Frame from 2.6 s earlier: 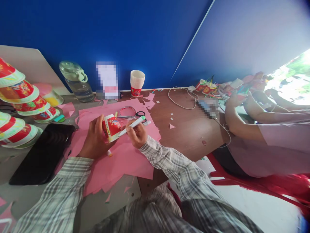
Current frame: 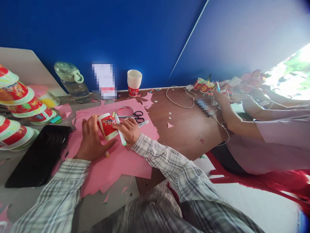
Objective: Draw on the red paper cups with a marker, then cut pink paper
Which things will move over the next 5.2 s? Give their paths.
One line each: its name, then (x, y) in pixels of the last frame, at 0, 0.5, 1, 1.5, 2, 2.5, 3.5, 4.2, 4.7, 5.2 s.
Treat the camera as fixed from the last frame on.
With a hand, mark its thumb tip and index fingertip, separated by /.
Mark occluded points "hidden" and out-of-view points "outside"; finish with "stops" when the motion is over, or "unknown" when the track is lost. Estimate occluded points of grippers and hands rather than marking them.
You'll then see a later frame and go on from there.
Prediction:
white marker with green end: (120, 129) (121, 134) (119, 131) (128, 122) (127, 128) (128, 126) (128, 126) (126, 128) (125, 128) (129, 124)
right hand: (120, 133)/(113, 126) (119, 137)/(111, 130) (117, 136)/(111, 128) (128, 122)/(120, 119) (122, 131)/(119, 127) (121, 129)/(119, 131) (121, 128)/(118, 129) (119, 130)/(116, 129) (119, 130)/(115, 130) (122, 126)/(119, 129)

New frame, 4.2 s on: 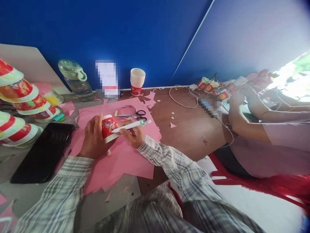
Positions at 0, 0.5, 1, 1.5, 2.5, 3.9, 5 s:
white marker with green end: (128, 127) (128, 127) (131, 124) (131, 124) (129, 126) (130, 126) (133, 122)
right hand: (121, 129)/(118, 128) (121, 129)/(118, 129) (125, 126)/(122, 128) (124, 126)/(121, 128) (123, 128)/(120, 131) (123, 129)/(120, 133) (128, 124)/(126, 126)

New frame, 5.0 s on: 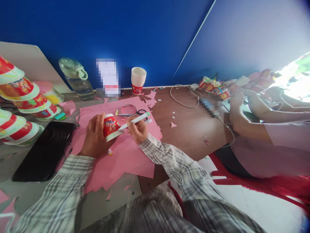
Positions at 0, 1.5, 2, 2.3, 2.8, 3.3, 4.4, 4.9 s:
white marker with green end: (134, 121) (133, 122) (132, 131) (131, 131) (129, 131) (129, 130) (126, 128) (123, 131)
right hand: (129, 123)/(127, 125) (128, 122)/(126, 125) (126, 127)/(122, 118) unknown

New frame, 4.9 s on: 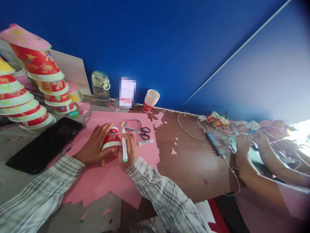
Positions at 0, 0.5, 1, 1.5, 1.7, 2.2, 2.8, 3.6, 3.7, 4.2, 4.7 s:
white marker with green end: (124, 144) (128, 143) (128, 144) (133, 143) (133, 144) (133, 143) (136, 140) stops
right hand: (121, 147)/(122, 134) (125, 145)/(125, 132) (123, 149)/(123, 134) (132, 142)/(125, 136) (133, 142)/(125, 137) (134, 142)/(125, 137) (130, 140)/(128, 137) (132, 138)/(129, 139) (132, 137)/(128, 138) (132, 137)/(128, 138) (133, 138)/(128, 142)

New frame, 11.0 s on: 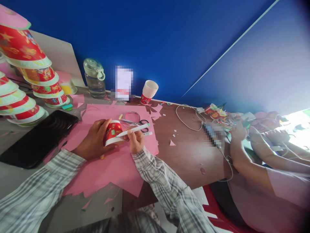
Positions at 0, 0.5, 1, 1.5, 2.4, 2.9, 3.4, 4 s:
right hand: (130, 130)/(125, 133) (128, 130)/(124, 134) (132, 128)/(127, 133) (132, 127)/(128, 133) (130, 129)/(125, 133) (130, 129)/(125, 134) (130, 129)/(125, 133) (130, 128)/(129, 123)

